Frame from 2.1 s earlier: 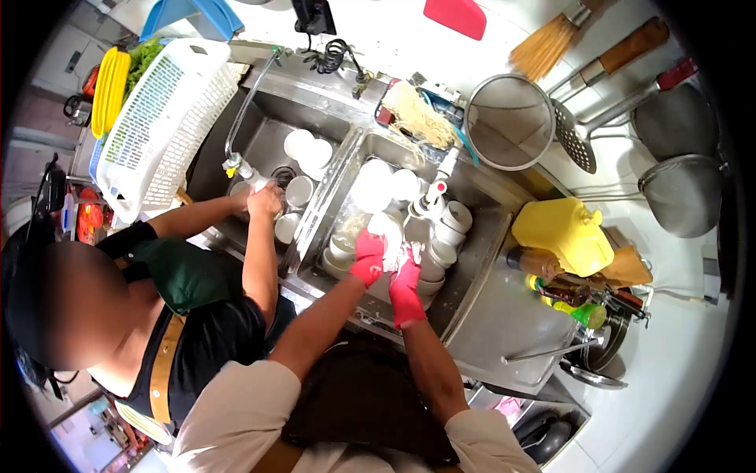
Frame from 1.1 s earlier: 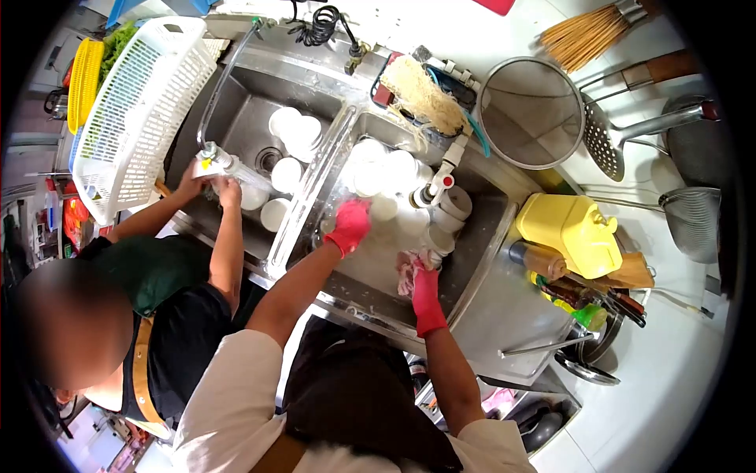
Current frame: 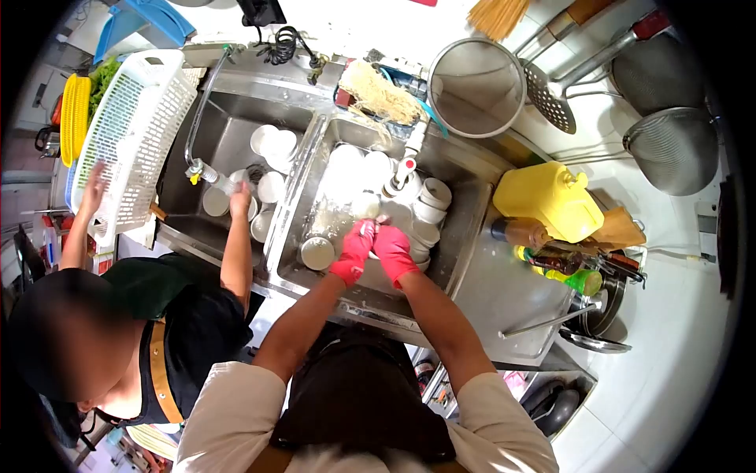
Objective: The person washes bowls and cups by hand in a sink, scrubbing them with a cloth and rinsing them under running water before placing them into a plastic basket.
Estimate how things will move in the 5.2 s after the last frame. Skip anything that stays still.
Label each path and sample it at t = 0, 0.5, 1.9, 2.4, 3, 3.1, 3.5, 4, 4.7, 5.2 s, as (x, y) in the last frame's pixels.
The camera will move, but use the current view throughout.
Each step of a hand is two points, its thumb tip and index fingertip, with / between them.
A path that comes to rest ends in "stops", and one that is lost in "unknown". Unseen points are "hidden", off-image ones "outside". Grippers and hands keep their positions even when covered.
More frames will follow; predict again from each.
pink and white dishcloth: (380, 223) (380, 222) (386, 244) (387, 241) (385, 239) (391, 235) (383, 232) (378, 238) (393, 266) (398, 266)
small white bowl: (372, 240) (372, 248) (383, 239) (383, 240) (384, 237) (385, 229) (375, 228) (334, 187) (279, 144) (280, 144)
left hand: (367, 223)/(367, 221) (370, 229)/(374, 231) (372, 234)/(375, 222) (372, 227)/(375, 215) (374, 224)/(374, 212) (372, 225)/(371, 213) (367, 226)/(364, 213) (323, 189)/(315, 179) (275, 150)/(274, 145) (325, 236)/(323, 236)
right hand: (372, 230)/(380, 231) (371, 237)/(378, 234) (384, 249)/(380, 241) (387, 248)/(383, 237) (391, 248)/(386, 231) (390, 240)/(385, 225) (382, 236)/(380, 239) (382, 234)/(381, 233) (389, 262)/(390, 260) (395, 264)/(394, 256)

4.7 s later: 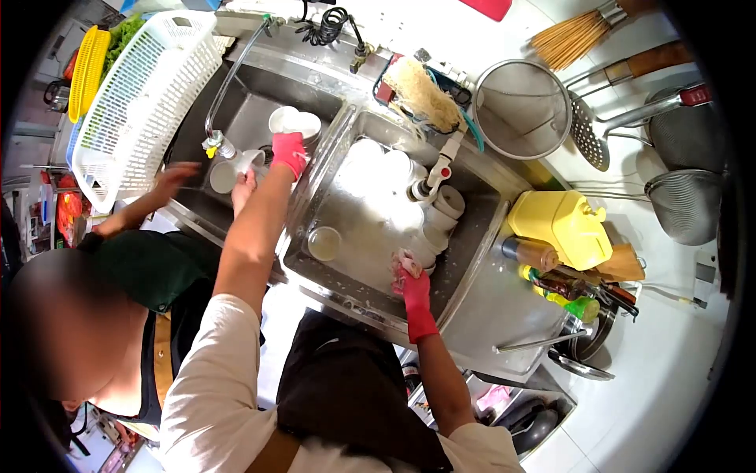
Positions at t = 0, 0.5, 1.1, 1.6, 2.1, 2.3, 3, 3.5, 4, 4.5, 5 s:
pink and white dishcloth: (404, 270) (409, 270) (396, 234) (385, 238) (384, 249) (402, 244) (407, 233) (400, 261) (405, 249) (403, 253) (411, 230)
small white bowl: (325, 242) (329, 242) (377, 227) (389, 257) (389, 259) (390, 251) (401, 262) (398, 255) (399, 239) (381, 226) (401, 257)
left hand: (299, 134)/(298, 128) (333, 229)/(331, 229) (371, 222)/(365, 215) (386, 230)/(382, 235) (383, 229)/(387, 234) (389, 227)/(391, 229) (400, 236)/(399, 234) (387, 237)/(388, 230) (385, 226)/(382, 216) (368, 217)/(368, 210) (395, 263)/(405, 264)
right hand: (402, 266)/(402, 264) (405, 268)/(405, 260) (392, 242)/(412, 228) (387, 239)/(389, 238) (382, 243)/(383, 244) (410, 229)/(409, 231) (403, 235)/(415, 222) (399, 251)/(397, 251) (401, 247)/(407, 248) (405, 253)/(402, 241) (414, 223)/(407, 217)

